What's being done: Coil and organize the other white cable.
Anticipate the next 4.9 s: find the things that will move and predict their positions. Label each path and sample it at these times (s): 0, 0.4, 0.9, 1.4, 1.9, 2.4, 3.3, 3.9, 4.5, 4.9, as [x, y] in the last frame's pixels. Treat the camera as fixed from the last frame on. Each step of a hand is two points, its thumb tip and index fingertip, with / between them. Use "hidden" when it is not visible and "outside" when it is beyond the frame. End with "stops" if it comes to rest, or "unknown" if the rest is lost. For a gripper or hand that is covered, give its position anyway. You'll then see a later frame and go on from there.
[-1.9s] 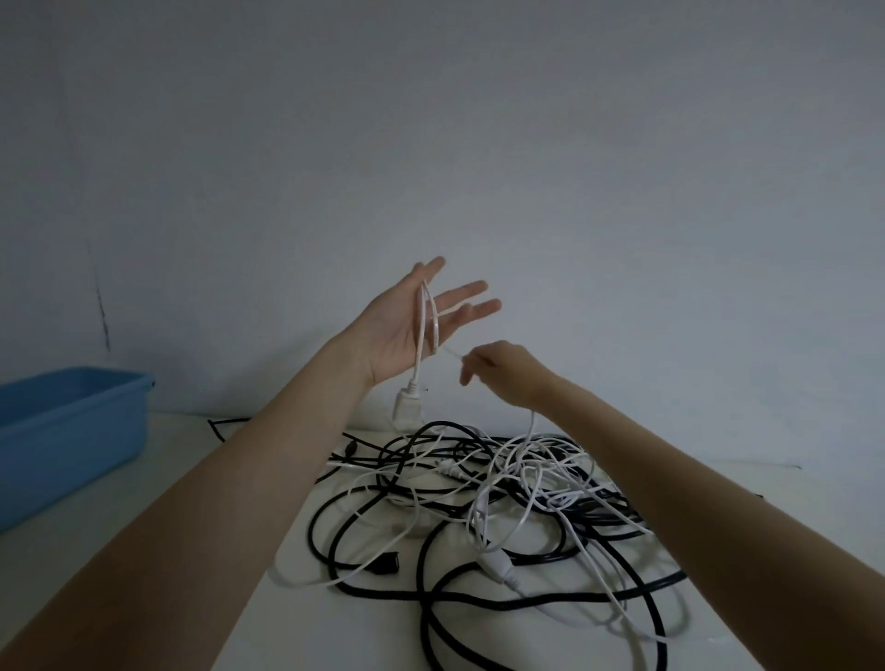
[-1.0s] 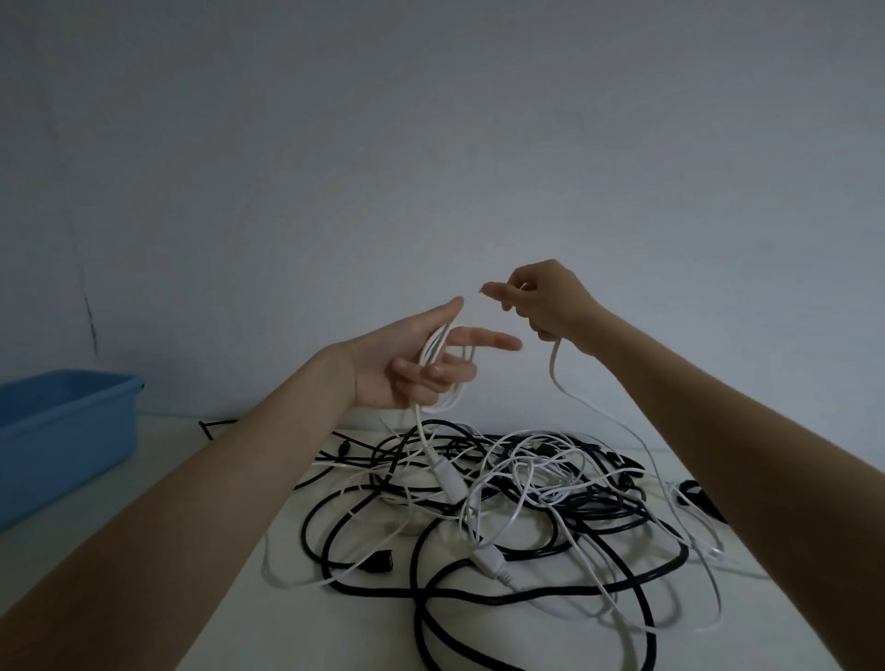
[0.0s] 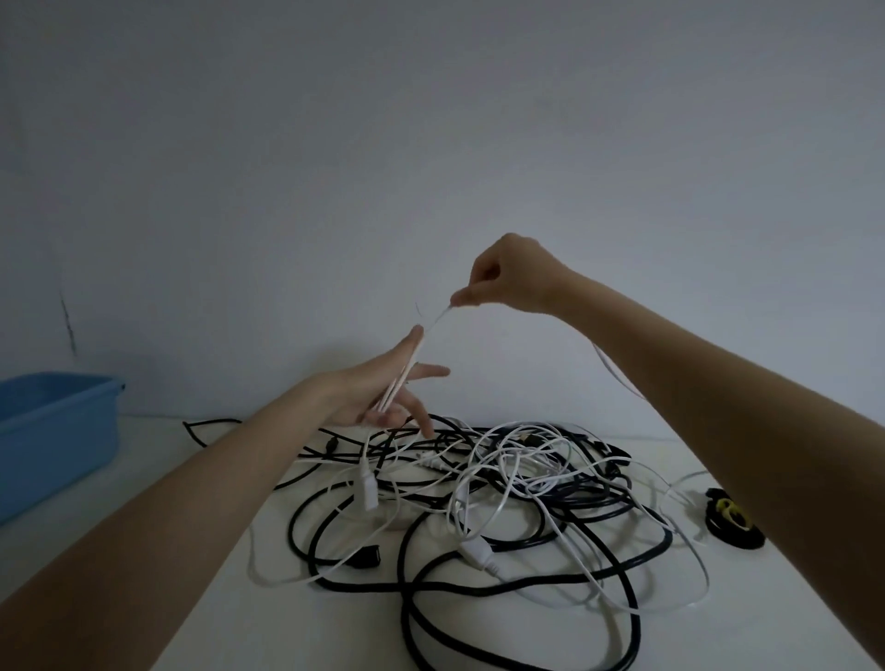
white extension cable: [398, 383] [428, 320] [399, 306] [429, 369] [418, 295] [434, 409] [413, 412] [394, 363] [432, 318] [399, 420]
left hand: [422, 320]/[448, 366] [483, 281]/[510, 250] [440, 285]/[422, 256] [490, 331]/[527, 335] [456, 253]/[436, 200] [499, 349]/[549, 373] [480, 383]/[527, 360] [442, 307]/[437, 312] [468, 279]/[455, 244] [469, 378]/[501, 391]
right hand: [449, 300]/[480, 304] [477, 307]/[480, 337] [435, 372]/[435, 385] [442, 297]/[468, 327] [455, 325]/[485, 367] [445, 277]/[489, 307] [430, 318]/[473, 323] [431, 377]/[460, 381] [432, 406]/[446, 409] [458, 320]/[499, 307]

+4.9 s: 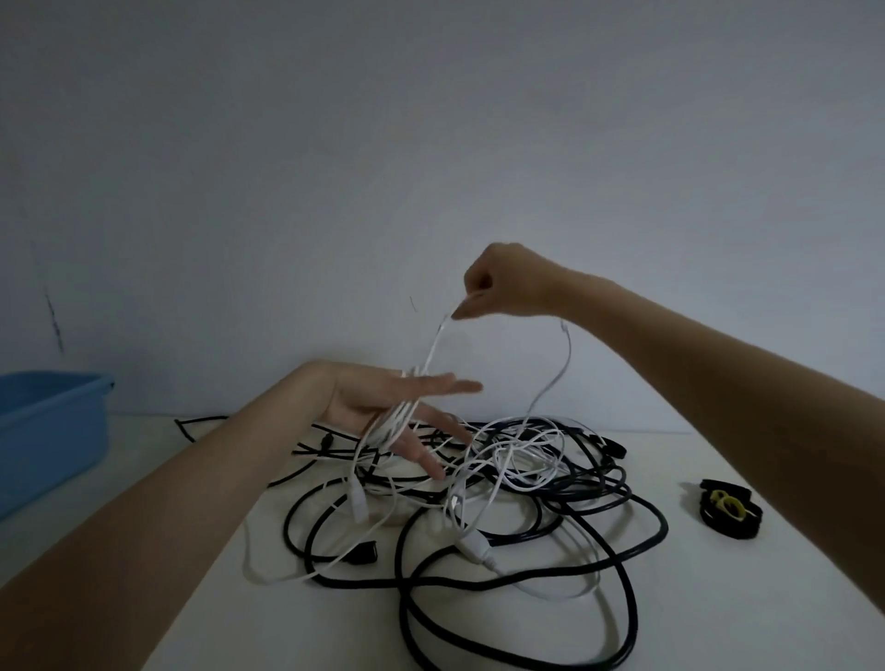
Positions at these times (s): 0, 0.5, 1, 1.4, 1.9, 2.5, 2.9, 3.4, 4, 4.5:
white extension cable: [396, 415] [444, 312] [420, 302] [412, 311] [470, 309] [458, 325] [449, 332] [454, 314] [476, 346] [416, 381]
left hand: [467, 373]/[498, 386] [479, 263]/[470, 229] [467, 263]/[461, 286] [419, 254]/[451, 282] [421, 282]/[414, 291] [451, 263]/[452, 317] [446, 275]/[440, 302] [418, 258]/[409, 269] [482, 377]/[485, 338] [446, 346]/[432, 367]
right hand: [454, 314]/[496, 301] [428, 385]/[444, 386] [423, 334]/[437, 350] [399, 343]/[415, 338] [501, 303]/[505, 317] [470, 323]/[476, 299] [452, 299]/[477, 321] [475, 317]/[476, 334] [472, 333]/[482, 357] [514, 303]/[546, 332]

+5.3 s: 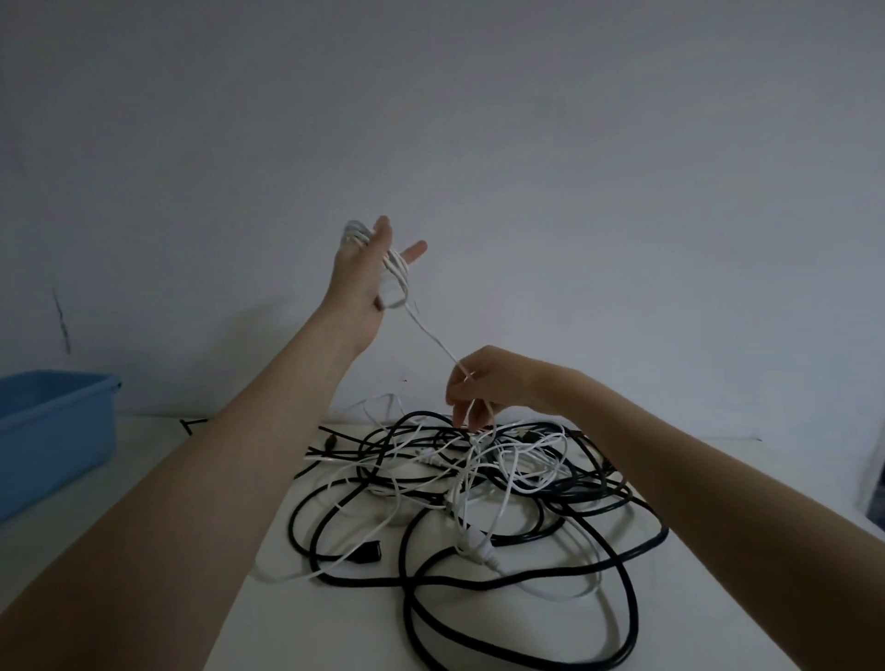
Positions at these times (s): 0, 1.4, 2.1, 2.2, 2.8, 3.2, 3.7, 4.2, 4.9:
white extension cable: [387, 268] [342, 277] [461, 401] [469, 377] [449, 362] [448, 399] [426, 309] [427, 406] [421, 339]
left hand: [393, 223]/[382, 219] [377, 233]/[346, 209] [521, 395]/[560, 399] [509, 388]/[557, 382] [477, 342]/[501, 359] [489, 364]/[516, 398] [434, 267]/[435, 259] [473, 365]/[503, 380] [470, 316]/[451, 283]
right hand: [452, 396]/[450, 405] [488, 387]/[527, 397] [449, 306]/[475, 338] [449, 303]/[451, 352] [467, 335]/[477, 338] [516, 278]/[530, 288] [458, 375]/[477, 409] [465, 323]/[502, 334] [449, 397]/[474, 402]

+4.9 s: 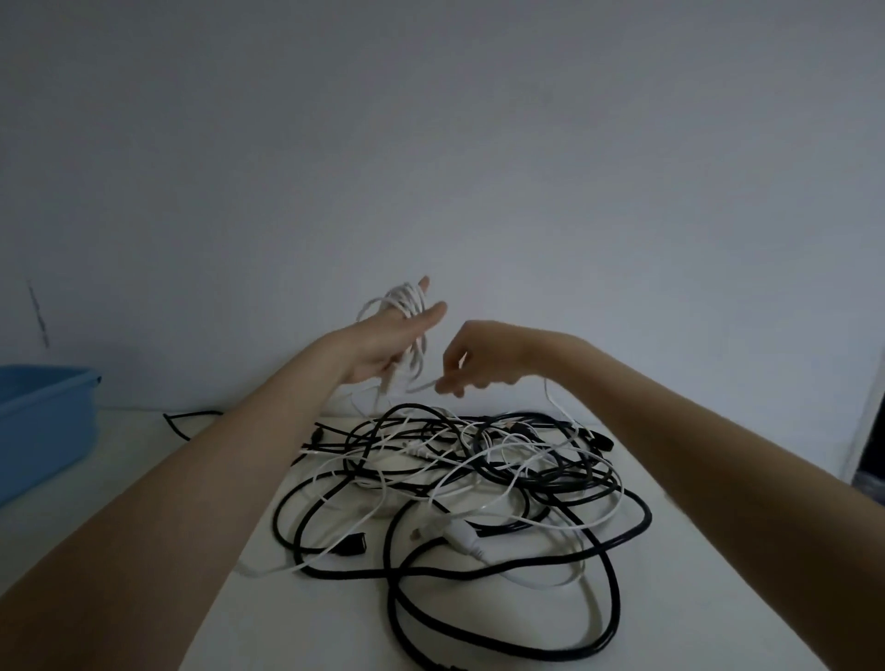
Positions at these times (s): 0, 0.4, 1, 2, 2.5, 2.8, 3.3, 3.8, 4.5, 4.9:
white extension cable: [405, 329] [455, 390] [391, 321] [419, 343] [473, 318] [441, 301] [442, 391] [480, 291] [433, 385] [460, 381]
left hand: [454, 306]/[436, 273] [509, 397]/[563, 367] [442, 302]/[422, 266] [478, 335]/[453, 286] [512, 336]/[569, 256] [487, 285]/[466, 226] [502, 399]/[526, 384] [533, 281]/[564, 220] [476, 403]/[498, 410] [494, 366]/[561, 378]
right hand: [433, 388]/[458, 393] [454, 281]/[495, 312] [425, 380]/[444, 400] [457, 385]/[477, 387] [486, 331]/[474, 315] [450, 398]/[467, 388] [480, 349]/[510, 335] [473, 386]/[487, 398] [473, 370]/[481, 351] [479, 355]/[435, 347]

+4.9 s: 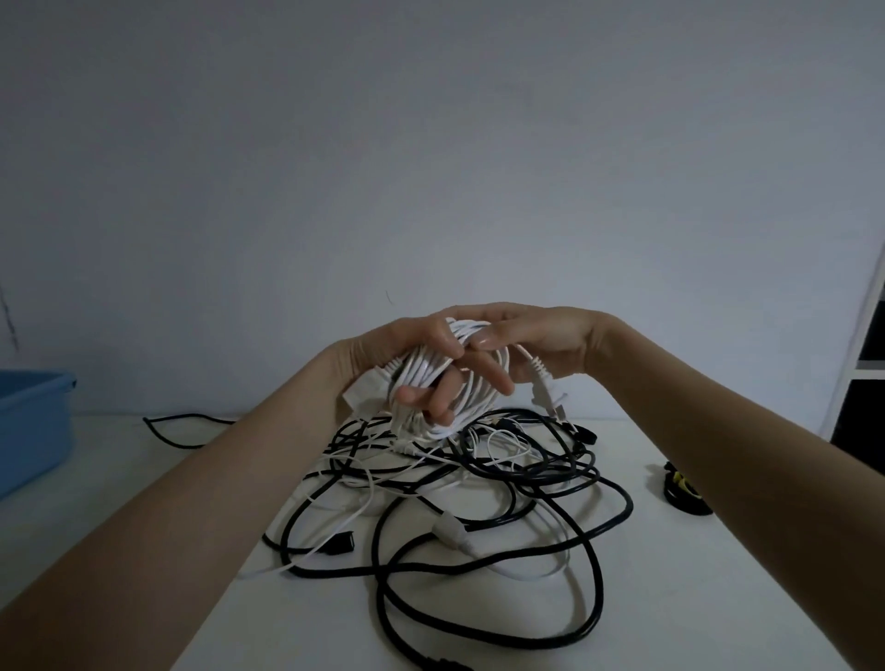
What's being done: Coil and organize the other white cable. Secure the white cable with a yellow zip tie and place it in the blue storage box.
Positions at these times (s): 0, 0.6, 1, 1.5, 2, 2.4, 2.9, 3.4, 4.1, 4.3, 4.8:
white extension cable: [445, 378] [498, 343] [539, 380] [621, 394] [617, 428] [609, 437] [590, 435] [580, 425] [581, 424] [582, 421] [625, 427]
yellow cable tie: [686, 484] [686, 484] [686, 484] [686, 484] [689, 486] [692, 488] [678, 489] [684, 475] [680, 472] [673, 453] [670, 416]
left hand: [478, 362]/[543, 372] [500, 307]/[495, 328] [539, 351]/[543, 368] [628, 337]/[617, 367] [635, 384]/[614, 407] [633, 398]/[611, 418] [619, 394]/[597, 414] [598, 395]/[578, 405] [597, 393]/[586, 405] [593, 399]/[581, 407] [664, 412]/[614, 411]
right hand: [464, 351]/[420, 345] [496, 324]/[498, 329] [532, 361]/[545, 369] [613, 368]/[620, 368] [690, 486]/[671, 483] [694, 481]/[676, 481] [678, 480]/[680, 488] [687, 460]/[678, 467] [694, 453]/[671, 470] [677, 446]/[668, 452] [661, 416]/[664, 412]

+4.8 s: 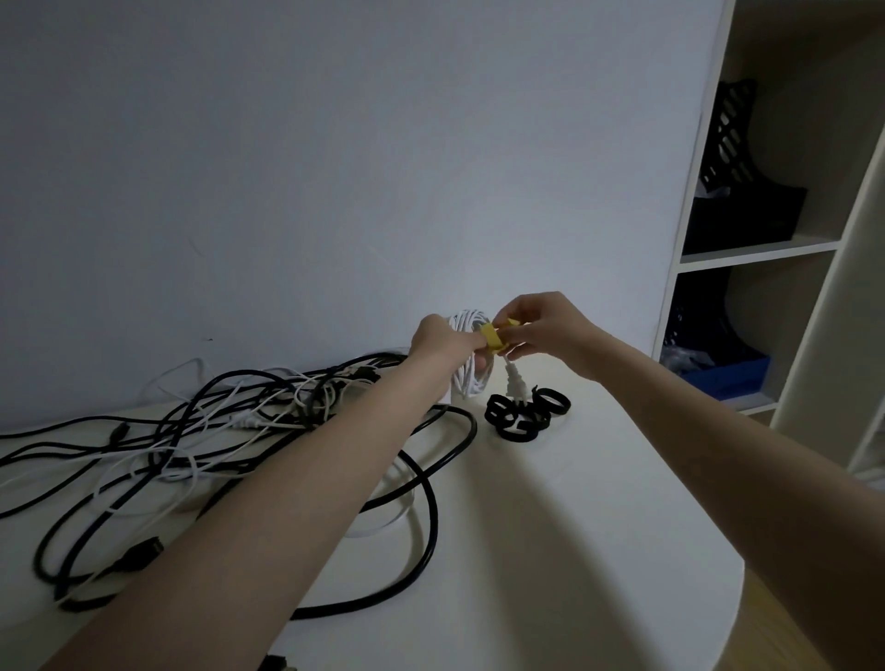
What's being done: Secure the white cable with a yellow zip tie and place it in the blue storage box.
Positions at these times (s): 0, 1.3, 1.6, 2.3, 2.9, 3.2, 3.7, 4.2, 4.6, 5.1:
white extension cable: [469, 354] [395, 359] [382, 346] [374, 355] [385, 366] [389, 361] [392, 367] [391, 367] [394, 365] [380, 358]
yellow cable tie: [495, 336] [420, 310] [390, 307] [390, 312] [400, 313] [403, 320] [403, 324] [402, 319] [404, 324] [382, 314]
left hand: [499, 333]/[461, 339] [402, 347]/[395, 343] [392, 339]/[383, 332] [372, 336]/[373, 337] [391, 343]/[387, 345] [391, 340]/[392, 339] [391, 357]/[389, 356] [413, 325]/[404, 335] [406, 338]/[395, 337] [396, 329]/[388, 335]
right hand: [495, 338]/[497, 332] [440, 287]/[440, 296] [409, 288]/[406, 289] [407, 301]/[397, 305] [409, 323]/[406, 318] [413, 302]/[409, 308] [403, 300]/[396, 309] [404, 301]/[397, 313] [411, 334]/[405, 335] [386, 337]/[377, 337]

